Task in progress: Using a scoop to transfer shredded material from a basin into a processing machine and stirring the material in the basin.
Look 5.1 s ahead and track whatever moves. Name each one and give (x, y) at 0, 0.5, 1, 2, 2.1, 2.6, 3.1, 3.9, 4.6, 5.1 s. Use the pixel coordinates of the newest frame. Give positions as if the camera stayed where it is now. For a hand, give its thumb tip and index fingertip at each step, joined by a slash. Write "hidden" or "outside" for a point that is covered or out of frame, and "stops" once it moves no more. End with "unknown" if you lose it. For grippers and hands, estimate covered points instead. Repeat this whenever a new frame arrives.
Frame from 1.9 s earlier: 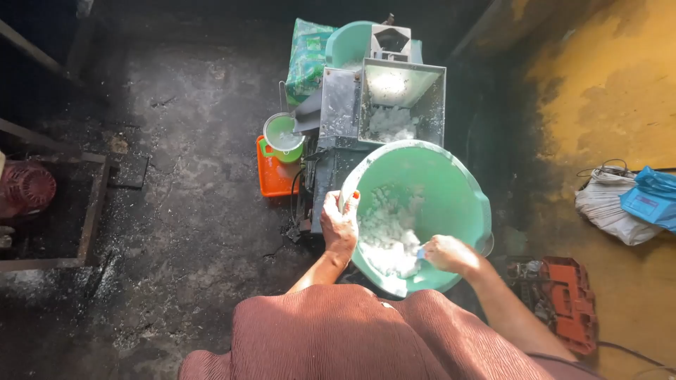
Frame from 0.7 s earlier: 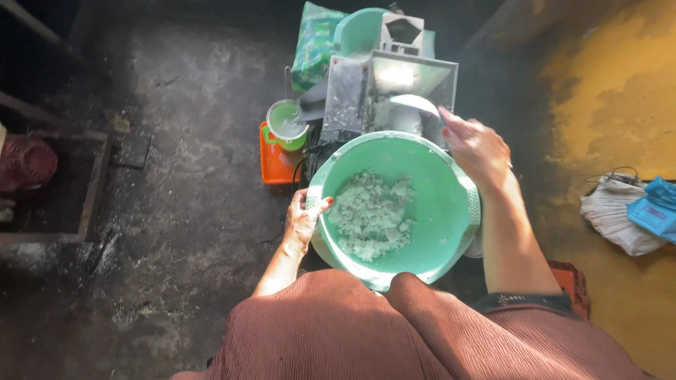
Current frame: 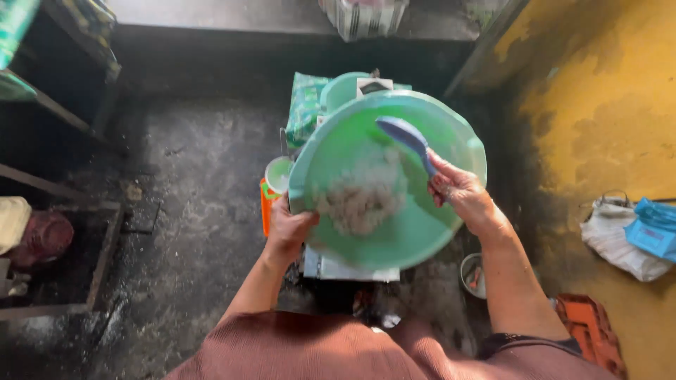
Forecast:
large mint green plastic basin: (387, 179) (389, 100) (389, 98) (391, 101) (392, 101) (398, 99) (403, 96) stops
light blue plastic scoop: (412, 140) (401, 82) (355, 126) (414, 70) (406, 97) (443, 76) (426, 98) (449, 113) (474, 140) (408, 152)
left hand: (317, 219)/(316, 197) (334, 146)/(323, 121) (336, 148)/(321, 124) (336, 154)/(321, 119) (335, 154)/(322, 119) (340, 156)/(328, 118) (344, 157)/(335, 121) (348, 155)/(347, 122) (346, 156)/(345, 121) (346, 154)/(337, 125)
right hand: (433, 179)/(430, 155) (412, 108)/(410, 90) (399, 114)/(385, 105) (428, 85)/(423, 65) (422, 104)/(433, 111) (438, 114)/(436, 100) (432, 110)/(428, 102) (405, 112)/(408, 116) (429, 133)/(440, 135) (428, 154)/(427, 150)

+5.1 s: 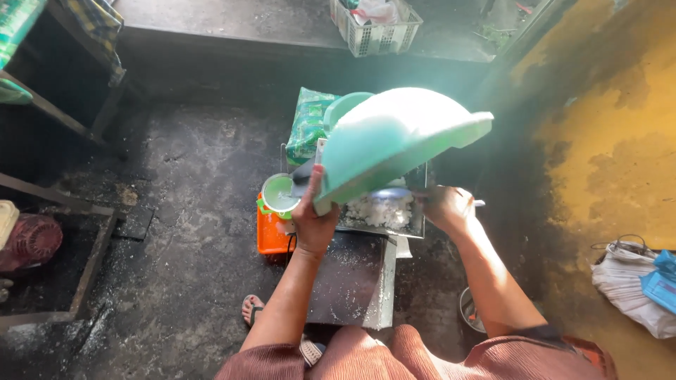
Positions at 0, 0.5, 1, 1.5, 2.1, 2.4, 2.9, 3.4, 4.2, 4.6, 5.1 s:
large mint green plastic basin: (399, 139) (212, 212) (149, 287) (130, 218) (119, 235) (112, 256) (131, 244) (127, 185) (147, 150) (133, 147) (140, 142)
light blue plastic scoop: (401, 194) (404, 209) (377, 208) (370, 192) (376, 201) (376, 194) (378, 198) (367, 193) (356, 191) (371, 184) (367, 198)
left hand: (330, 200)/(320, 170) (228, 313)/(229, 291) (190, 354)/(180, 350) (134, 278)/(129, 270) (118, 296)/(110, 286) (125, 310)/(118, 308) (135, 298)/(129, 293) (117, 233)/(113, 230) (121, 190)/(104, 193) (108, 188)/(90, 189) (115, 181)/(103, 185)
right hand: (423, 200)/(423, 194) (430, 228)/(416, 199) (396, 211)/(386, 198) (386, 211)/(378, 190) (383, 194)/(393, 209) (392, 211)/(389, 207) (392, 205)/(388, 195) (374, 198)/(375, 205) (359, 198)/(365, 202) (376, 201)/(377, 193) (367, 214)/(371, 210)

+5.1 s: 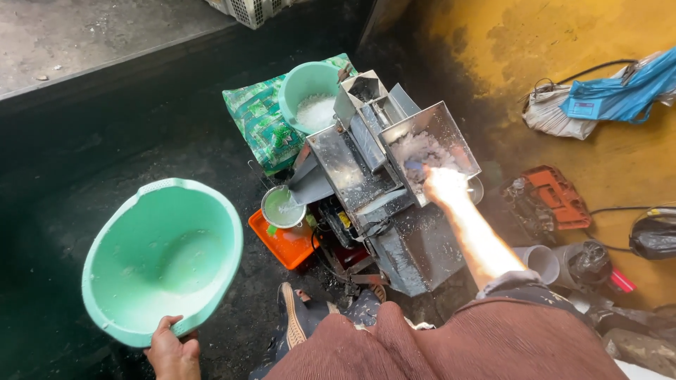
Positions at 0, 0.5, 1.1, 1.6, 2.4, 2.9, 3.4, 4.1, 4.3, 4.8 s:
large mint green plastic basin: (162, 262) (170, 267) (192, 292) (226, 274) (215, 291) (211, 269) (221, 272) (230, 265) (236, 268) (217, 284)
light blue plastic scoop: (418, 168) (424, 165) (437, 151) (479, 175) (433, 159) (437, 159) (440, 170) (421, 141) (421, 164) (436, 152)
left hand: (179, 318)/(163, 331) (183, 321)/(157, 337) (214, 349)/(201, 365) (249, 332)/(221, 344) (235, 344)/(212, 361) (230, 330)/(200, 338) (236, 330)/(206, 340) (246, 326)/(208, 345) (247, 326)/(215, 339) (227, 342)/(204, 354)
right hand: (434, 182)/(425, 176) (444, 173)/(435, 170) (451, 152)/(450, 162) (506, 177)/(492, 176) (452, 163)/(431, 159) (452, 162)/(442, 164) (463, 174)/(460, 175) (443, 151)/(429, 142) (436, 164)/(432, 165) (460, 164)/(455, 167)

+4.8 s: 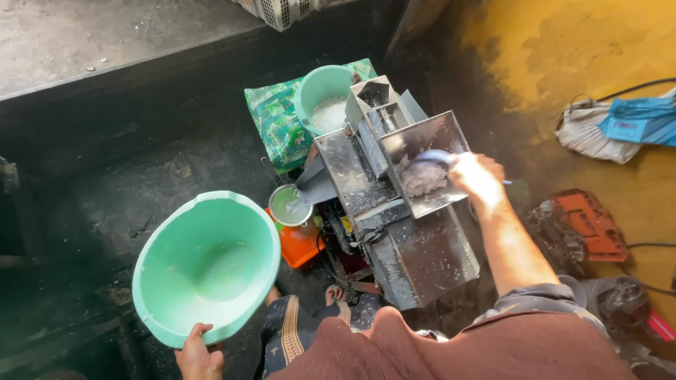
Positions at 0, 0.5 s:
large mint green plastic basin: (206, 269) (148, 251)
light blue plastic scoop: (437, 158) (441, 179)
left hand: (207, 326)/(185, 334) (141, 298)/(144, 308)
right hand: (461, 173)/(457, 176) (442, 208)/(449, 200)

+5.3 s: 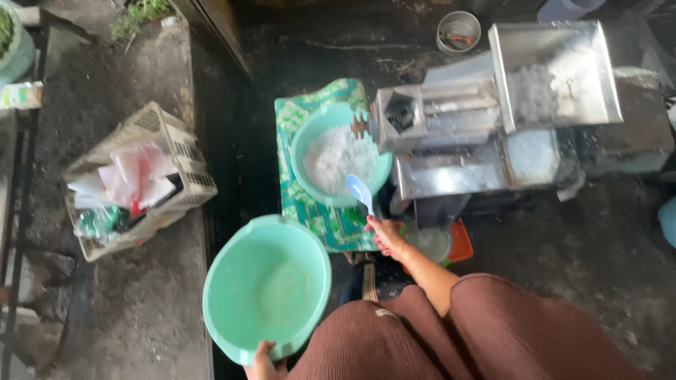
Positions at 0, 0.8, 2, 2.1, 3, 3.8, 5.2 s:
large mint green plastic basin: (266, 289) outside (420, 268) (431, 264) (629, 373) (610, 361) (608, 329)
light blue plastic scoop: (362, 195) (579, 326) outside outside (578, 65) (532, 66) (554, 73)
left hand: (271, 345)/(256, 340) outside (464, 305)/(455, 329) (481, 303)/(456, 325) outside outside outside
right hand: (368, 215)/(368, 230) (569, 348)/(560, 368) outside outside (618, 42)/(575, 51) (564, 47)/(540, 55) (566, 61)/(554, 67)

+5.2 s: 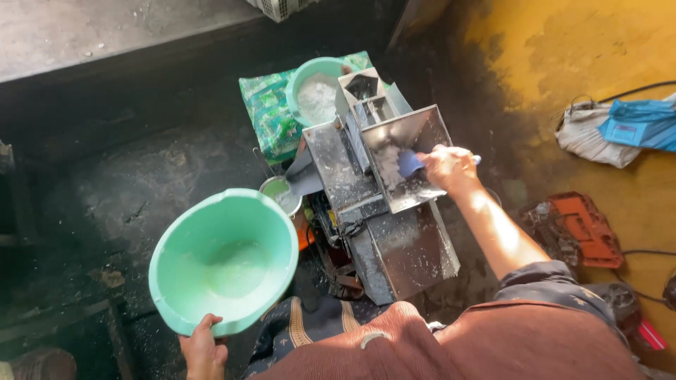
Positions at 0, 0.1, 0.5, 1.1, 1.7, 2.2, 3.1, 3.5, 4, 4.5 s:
large mint green plastic basin: (224, 262) (225, 260) (234, 261) (230, 263) (244, 266) (241, 266) (254, 266) (263, 267) (262, 291) (242, 294)
light blue plastic scoop: (413, 161) (427, 164) (412, 170) (421, 157) (407, 179) (422, 151) (425, 160) (420, 171) (409, 172) (438, 148)
left hand: (219, 319)/(186, 316) (220, 321)/(187, 317) (225, 318)/(195, 312) (227, 320)/(191, 319) (236, 321)/(205, 315) (234, 322)/(203, 315) (249, 320)/(218, 315) (261, 323)/(230, 317) (263, 344)/(228, 345) (246, 354)/(216, 353)
right hand: (421, 158)/(420, 165) (450, 170)/(449, 175) (429, 177)/(424, 179) (441, 157)/(440, 165) (426, 187)/(423, 189) (439, 156)/(438, 167) (436, 160)/(430, 160) (446, 181)/(434, 183) (428, 173)/(416, 169) (455, 183)/(453, 164)

